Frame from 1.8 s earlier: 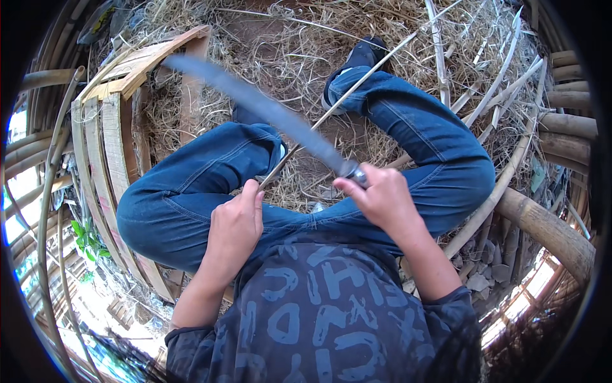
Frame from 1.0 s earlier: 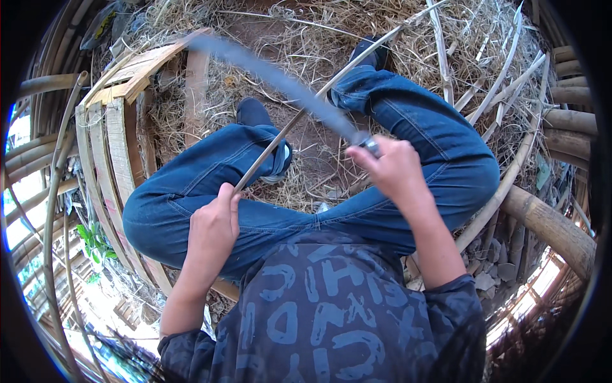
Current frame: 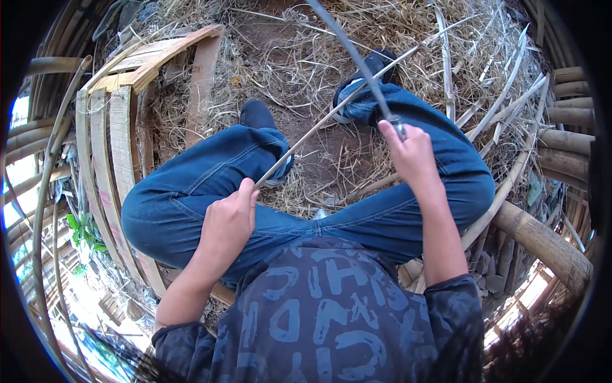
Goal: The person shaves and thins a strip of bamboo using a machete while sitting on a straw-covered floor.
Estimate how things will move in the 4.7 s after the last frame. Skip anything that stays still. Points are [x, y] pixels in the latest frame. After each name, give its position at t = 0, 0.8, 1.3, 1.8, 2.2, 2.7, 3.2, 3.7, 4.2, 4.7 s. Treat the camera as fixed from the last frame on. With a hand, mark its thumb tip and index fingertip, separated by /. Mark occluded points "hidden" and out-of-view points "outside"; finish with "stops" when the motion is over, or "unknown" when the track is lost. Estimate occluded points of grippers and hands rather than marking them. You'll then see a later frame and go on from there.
long steel machete: [358, 59] [352, 53] [377, 46] [384, 40] [377, 36] [360, 39] [343, 46] [373, 37] [355, 46] [375, 38]
long thin bamboo strip: [345, 101] [342, 94] [352, 84] [353, 82] [354, 80] [350, 81] [348, 81] [354, 81] [356, 78] [360, 76]
left hand: [254, 192]/[247, 194] [248, 197]/[240, 201] [242, 195]/[234, 199] [239, 193]/[232, 198] [239, 191]/[231, 197] [239, 192]/[230, 197] [237, 195]/[229, 200] [244, 191]/[237, 196] [236, 195]/[228, 204] [235, 192]/[229, 202]
right hand: [375, 124]/[390, 144] [385, 116]/[402, 135] [402, 104]/[415, 125] [413, 102]/[420, 117] [401, 99]/[408, 112] [391, 100]/[402, 116] [388, 100]/[401, 113] [403, 93]/[414, 106] [409, 96]/[422, 106] [416, 97]/[431, 107]

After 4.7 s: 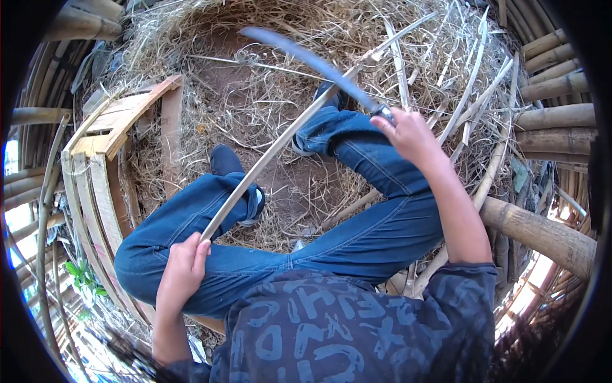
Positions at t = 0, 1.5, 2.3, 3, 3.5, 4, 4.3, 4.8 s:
long steel machete: [323, 67] [292, 110] [323, 85] [268, 126] [236, 158] [247, 137] [261, 125] [247, 130]
long thin bamboo strip: [308, 113] [335, 118] [328, 113] [327, 117] [329, 117] [322, 123] [310, 127] [312, 129]
left hand: [207, 241]/[204, 250] [250, 235]/[244, 251] [229, 223]/[227, 242] [236, 225]/[235, 244] [241, 227]/[239, 245] [234, 233]/[233, 252] [227, 238]/[227, 256] [238, 234]/[237, 252]
right hand: [371, 120]/[390, 126] [361, 155]/[367, 149] [350, 148]/[361, 139] [322, 199]/[330, 183] [295, 220]/[305, 208] [303, 202]/[313, 199] [317, 189]/[324, 190] [305, 199]/[310, 199]

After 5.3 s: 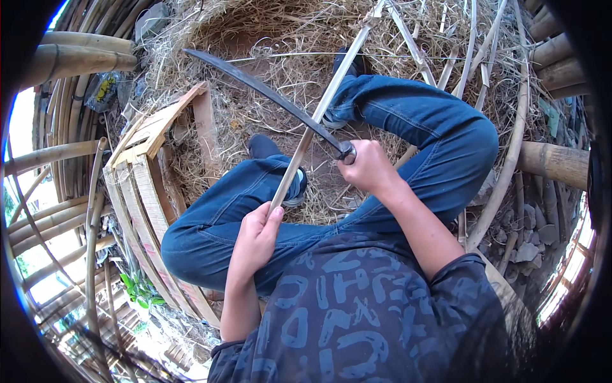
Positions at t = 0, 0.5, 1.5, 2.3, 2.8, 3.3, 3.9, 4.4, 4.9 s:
long steel machete: [281, 101] [279, 102] [282, 105] [283, 100] [268, 112] [288, 93] [294, 91] stops
left hand: [280, 206]/[280, 223] [282, 209]/[281, 221] [288, 206]/[286, 218] [283, 201]/[283, 220] [292, 203]/[291, 219] [291, 207]/[288, 215] stops
right hand: [343, 160]/[347, 160] [346, 161]/[351, 160] [352, 161]/[352, 153] [350, 158]/[353, 153] [342, 159]/[342, 151] [353, 150]/[350, 145] [348, 160]/[348, 150] [339, 159]/[345, 150] [330, 158]/[351, 160]

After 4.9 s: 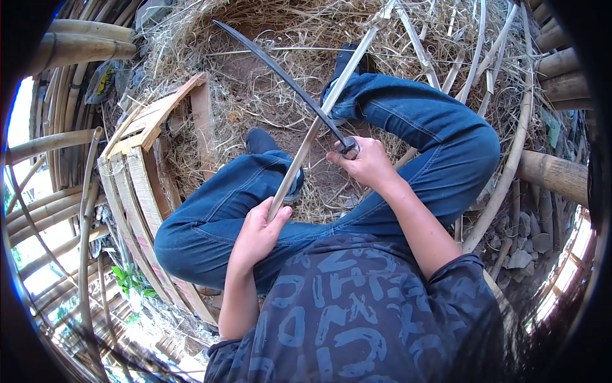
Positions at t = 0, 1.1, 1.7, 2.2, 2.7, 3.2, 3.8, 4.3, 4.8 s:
long steel machete: [293, 84] [287, 113] [285, 116] [351, 63] [344, 80] [353, 56] [366, 62] [325, 82] [364, 68]
long thin bamboo strip: [333, 97] [345, 94] [345, 88] [340, 98] [334, 99] [341, 94] [344, 97] [343, 90] [337, 97]
left hand: [290, 206]/[286, 212] [293, 194]/[293, 209] [293, 196]/[287, 200] [290, 192]/[283, 200] [290, 190]/[286, 199] [292, 190]/[286, 199] [292, 190]/[285, 197] [295, 189]/[287, 196] [289, 185]/[282, 192]
right hand: [329, 157]/[349, 159] [336, 175]/[354, 171] [350, 182]/[354, 170] [385, 118]/[392, 113] [371, 145]/[374, 134] [388, 104]/[395, 98] [394, 116]/[399, 106] [376, 133]/[375, 120] [387, 125]/[390, 114]

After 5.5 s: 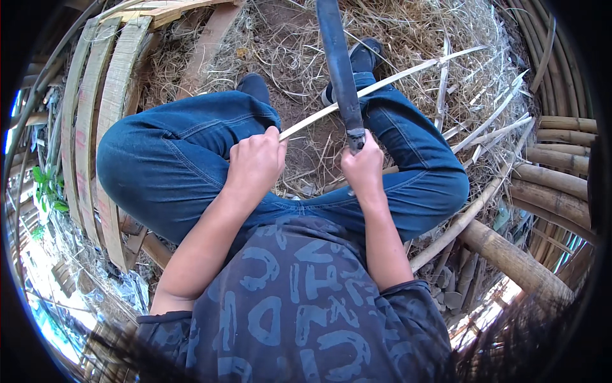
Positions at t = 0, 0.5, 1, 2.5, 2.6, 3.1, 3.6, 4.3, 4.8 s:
long steel machete: [342, 77] [413, 73] [404, 91] [415, 96] [415, 94] [404, 96] [400, 99] [403, 94] [381, 105]
long thin bamboo strip: [372, 88] [378, 93] [381, 95] [378, 124] [378, 125] [377, 120] [373, 119] stops
left hand: [285, 141]/[272, 146] [290, 147]/[276, 155] [299, 146]/[285, 154] [299, 191]/[287, 199] [298, 192]/[288, 199] [294, 189]/[283, 196] [294, 187]/[282, 195] stops
right hand: [350, 148]/[353, 140] [408, 126]/[415, 127] [391, 149]/[395, 144] [425, 149]/[427, 142] [425, 146]/[428, 140] [412, 149]/[417, 143] [411, 154]/[414, 146] [416, 147]/[417, 140] [393, 160]/[398, 153]

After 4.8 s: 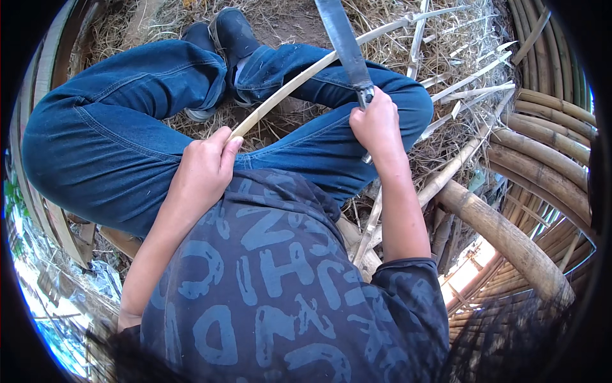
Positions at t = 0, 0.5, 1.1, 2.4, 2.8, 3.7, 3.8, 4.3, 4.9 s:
long steel machete: [346, 45] [337, 53] [324, 61] [338, 62] [286, 65] [436, 31] [448, 27] [397, 1] outside
long thin bamboo strip: [332, 57] [319, 68] [307, 81] [318, 76] [321, 70] [404, 10] [410, 3] outside outside
left hand: [236, 137]/[226, 148] [239, 137]/[227, 149] [242, 139]/[229, 149] [252, 136]/[240, 144] [248, 129]/[237, 143] [234, 85]/[206, 102] [224, 58]/[197, 71] [185, 11]/[179, 5] [189, 6]/outside
right hand: [361, 107]/[368, 100] [356, 121]/[358, 111] [346, 133]/[354, 123] [345, 136]/[350, 127] [325, 141]/[335, 138] [431, 123]/[440, 118] [436, 108]/[441, 103] [376, 60]/[386, 59] [357, 71]/[365, 64]

